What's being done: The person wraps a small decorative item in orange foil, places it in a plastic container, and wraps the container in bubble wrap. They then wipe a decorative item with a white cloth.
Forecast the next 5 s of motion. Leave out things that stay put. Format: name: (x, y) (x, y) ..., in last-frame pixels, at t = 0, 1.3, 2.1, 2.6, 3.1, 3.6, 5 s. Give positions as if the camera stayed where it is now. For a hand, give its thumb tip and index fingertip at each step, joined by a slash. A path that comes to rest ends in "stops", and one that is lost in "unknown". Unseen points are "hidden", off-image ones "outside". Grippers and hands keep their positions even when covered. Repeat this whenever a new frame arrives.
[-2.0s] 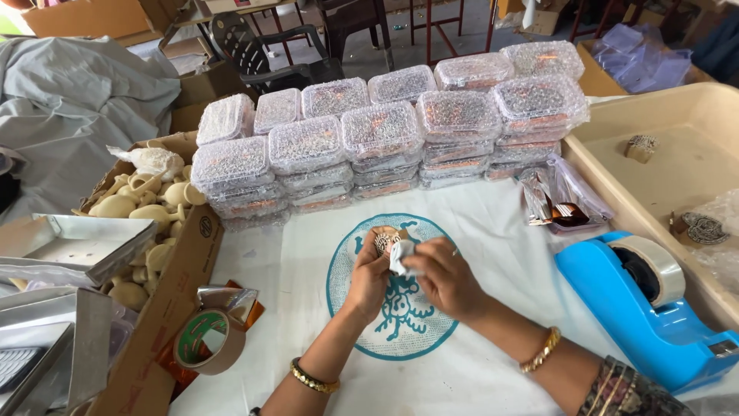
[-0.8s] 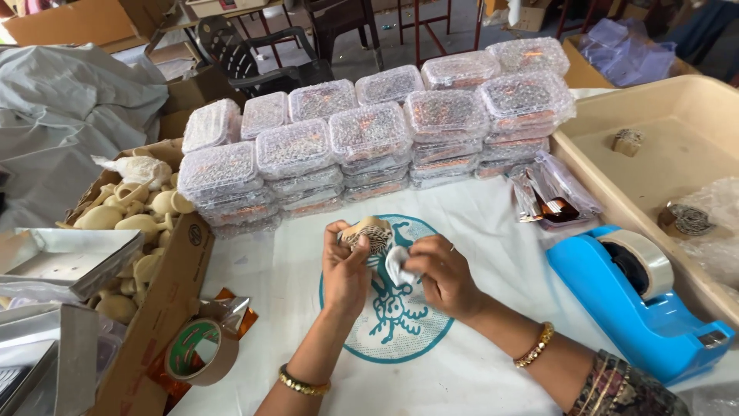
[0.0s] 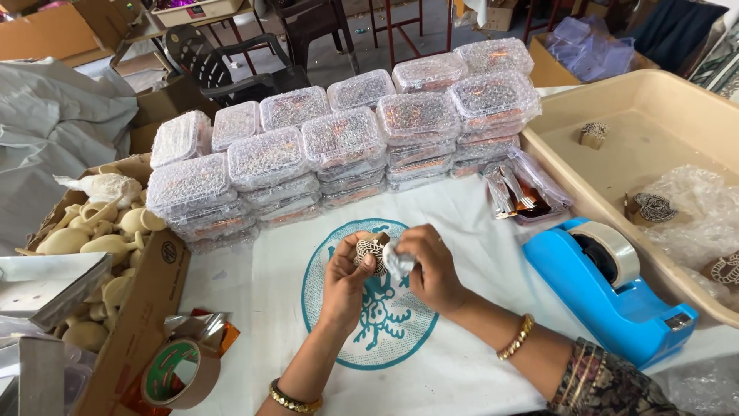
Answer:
carved wooden stamp block: (372, 252) (366, 281) (372, 280) (373, 265) (381, 265) (343, 239) (367, 252)
small white cloth: (397, 260) (363, 277) (369, 255) (381, 249) (385, 247) (370, 259) (381, 259)
left hand: (372, 253)/(371, 236) (348, 254)/(371, 255) (347, 251)/(373, 248) (382, 261)/(376, 238) (391, 269)/(382, 241) (363, 251)/(348, 228) (384, 266)/(380, 243)
right hand: (414, 262)/(399, 253) (381, 282)/(360, 267) (385, 277)/(360, 263) (403, 255)/(391, 238) (399, 252)/(391, 242) (390, 267)/(385, 253) (408, 259)/(390, 258)

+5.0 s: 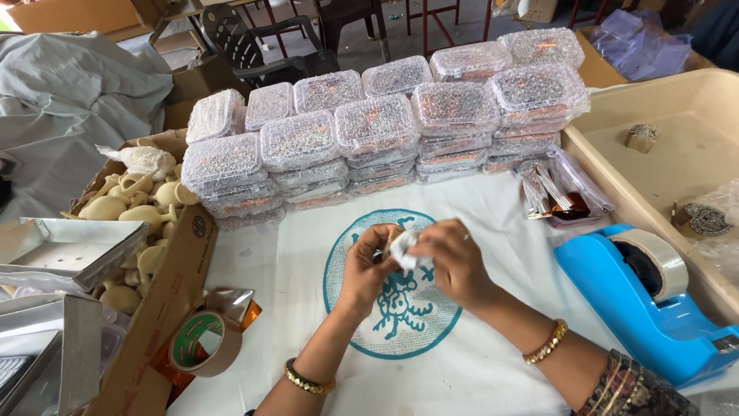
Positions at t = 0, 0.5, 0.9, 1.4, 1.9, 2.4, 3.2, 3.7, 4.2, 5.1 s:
carved wooden stamp block: (390, 243) (395, 239) (390, 237) (389, 238) (400, 248) (398, 250) (402, 243) (408, 267) (405, 256) (396, 274)
small white cloth: (405, 250) (399, 260) (417, 248) (410, 251) (421, 247) (423, 245) (433, 226) (411, 238) (391, 269) (381, 272)
left hand: (406, 257)/(404, 235) (402, 251)/(394, 232) (398, 248)/(390, 218) (395, 244)/(391, 224) (410, 256)/(409, 236) (402, 249)/(405, 236) (388, 238)/(412, 239) (389, 248)/(414, 258) (386, 244)/(411, 248) (380, 244)/(411, 254)
right hand: (432, 252)/(414, 250) (429, 260)/(412, 259) (440, 250)/(426, 241) (433, 254)/(420, 253) (437, 246)/(428, 240) (441, 247)/(426, 238) (427, 236)/(431, 225) (417, 258)/(407, 240) (410, 276)/(390, 260) (400, 283)/(380, 263)

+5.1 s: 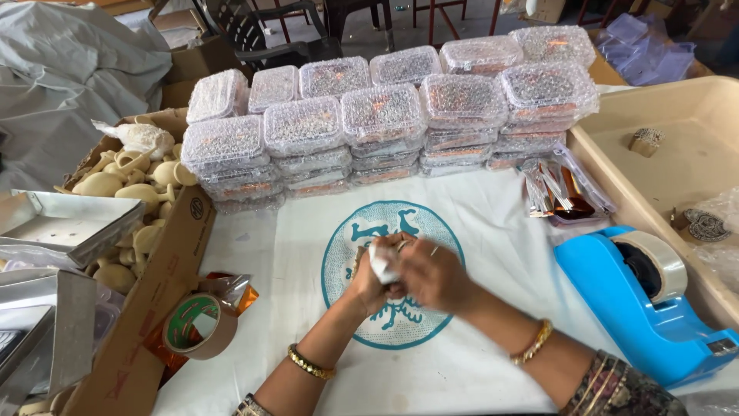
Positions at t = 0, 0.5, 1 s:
carved wooden stamp block: (396, 263) (397, 255) (397, 241)
small white cloth: (382, 260) (408, 232) (424, 213)
left hand: (381, 232)/(412, 244) (376, 227)/(410, 243) (383, 230)/(411, 225)
right hand: (401, 272)/(382, 252) (420, 254)/(408, 238) (432, 230)/(427, 219)

